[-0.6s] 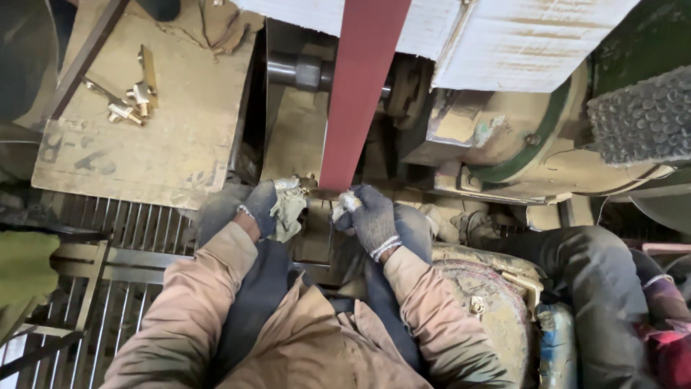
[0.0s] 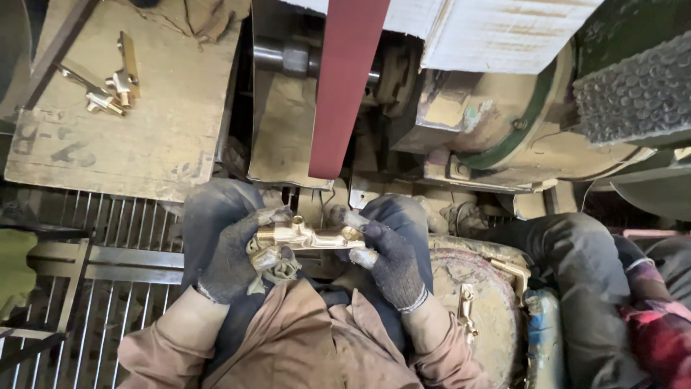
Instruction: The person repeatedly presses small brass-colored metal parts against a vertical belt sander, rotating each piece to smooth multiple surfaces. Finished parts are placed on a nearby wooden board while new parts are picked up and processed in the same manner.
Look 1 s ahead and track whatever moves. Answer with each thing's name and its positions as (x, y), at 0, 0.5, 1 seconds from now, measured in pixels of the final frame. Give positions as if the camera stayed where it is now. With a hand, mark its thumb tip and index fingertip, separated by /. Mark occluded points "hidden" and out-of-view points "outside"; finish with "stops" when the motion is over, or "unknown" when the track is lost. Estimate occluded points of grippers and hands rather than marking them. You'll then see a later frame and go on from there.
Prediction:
brass valve fitting: (310, 237) (308, 194) (307, 177)
crumpled gray-green rag: (275, 266) (275, 222) (278, 206)
left hand: (285, 252)/(286, 213) (283, 202)/(288, 178) (289, 178)/(290, 165)
right hand: (353, 253)/(350, 221) (348, 210)/(348, 191) (342, 178)/(333, 172)

